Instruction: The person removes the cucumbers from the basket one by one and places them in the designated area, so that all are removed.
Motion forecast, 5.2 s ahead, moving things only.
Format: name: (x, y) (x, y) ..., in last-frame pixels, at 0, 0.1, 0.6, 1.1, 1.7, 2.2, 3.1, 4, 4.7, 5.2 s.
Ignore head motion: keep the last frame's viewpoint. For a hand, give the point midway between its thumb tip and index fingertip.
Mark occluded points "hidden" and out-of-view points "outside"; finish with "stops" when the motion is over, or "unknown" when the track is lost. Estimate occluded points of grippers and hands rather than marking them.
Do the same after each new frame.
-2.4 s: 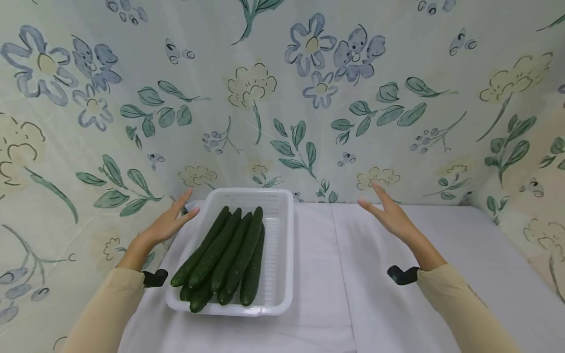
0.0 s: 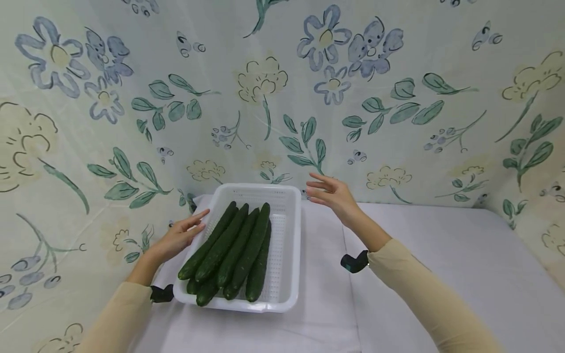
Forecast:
right hand: (314, 182) (310, 182) (292, 181) (278, 184) (270, 194) (265, 200) (261, 217) stops

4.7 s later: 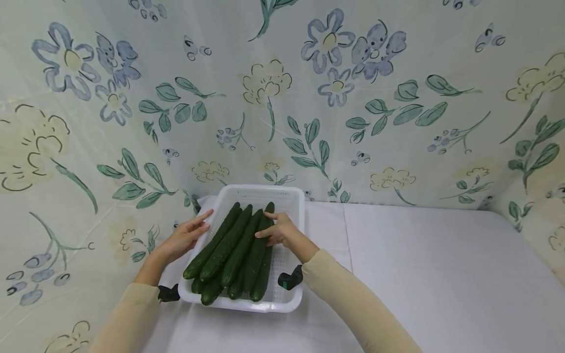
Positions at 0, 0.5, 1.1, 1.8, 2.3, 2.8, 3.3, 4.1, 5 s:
slender curved green cucumber: (259, 246) (260, 245) (260, 240) (270, 227) (287, 222) (306, 225) (313, 234) (318, 248) (318, 252)
right hand: (264, 224) (265, 222) (265, 218) (277, 200) (294, 195) (313, 197) (321, 207) (325, 223) (323, 228)

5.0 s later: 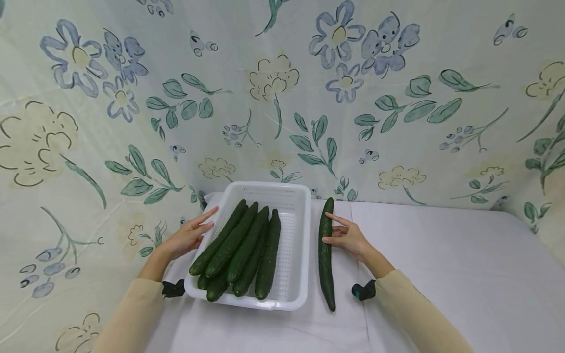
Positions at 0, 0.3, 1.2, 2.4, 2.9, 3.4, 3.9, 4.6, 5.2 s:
slender curved green cucumber: (325, 253) (325, 253) (329, 235) stops
right hand: (330, 227) (329, 227) (340, 231) (333, 197) (314, 187) (292, 189) (278, 197) (274, 213) (272, 223)

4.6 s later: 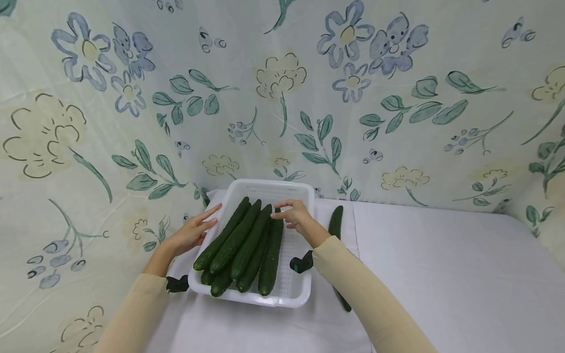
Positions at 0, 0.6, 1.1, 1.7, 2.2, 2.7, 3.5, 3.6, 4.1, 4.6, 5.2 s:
thick long green cucumber: (273, 250) (273, 250) (273, 250) (272, 251) (271, 252) (271, 250) (272, 244) (273, 243) (280, 236) (289, 232) (308, 232)
right hand: (277, 211) (276, 221) (276, 227) (276, 228) (275, 226) (275, 222) (278, 213) (278, 211) (287, 202) (298, 197) (317, 196)

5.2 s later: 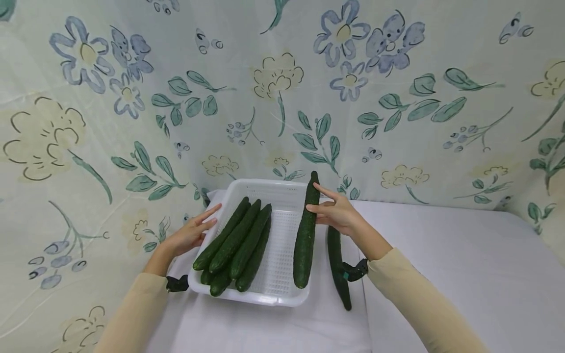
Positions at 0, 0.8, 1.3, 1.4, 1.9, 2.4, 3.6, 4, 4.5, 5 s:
thick long green cucumber: (306, 231) (345, 240) (356, 249) (358, 252) (364, 255) (357, 254) (357, 255) (349, 238) stops
right hand: (316, 196) (349, 204) (359, 213) (360, 215) (363, 222) (363, 224) (359, 226) (361, 224) (359, 202) (337, 190)

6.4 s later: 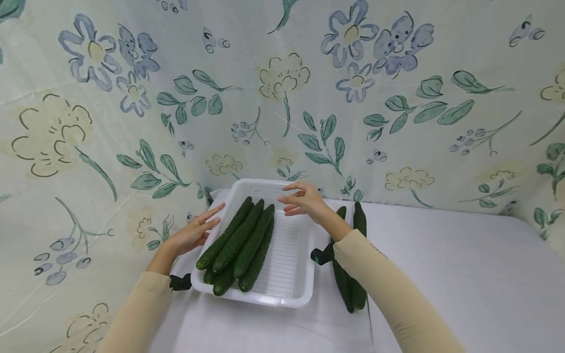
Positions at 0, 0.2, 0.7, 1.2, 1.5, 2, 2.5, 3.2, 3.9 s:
straight dark green cucumber: (253, 240) (253, 240) (253, 240) (253, 240) (253, 240) (253, 241) (254, 241) (261, 235) (274, 231)
right hand: (286, 194) (280, 197) (270, 208) (266, 217) (262, 220) (261, 221) (265, 220) (272, 209) (283, 203)

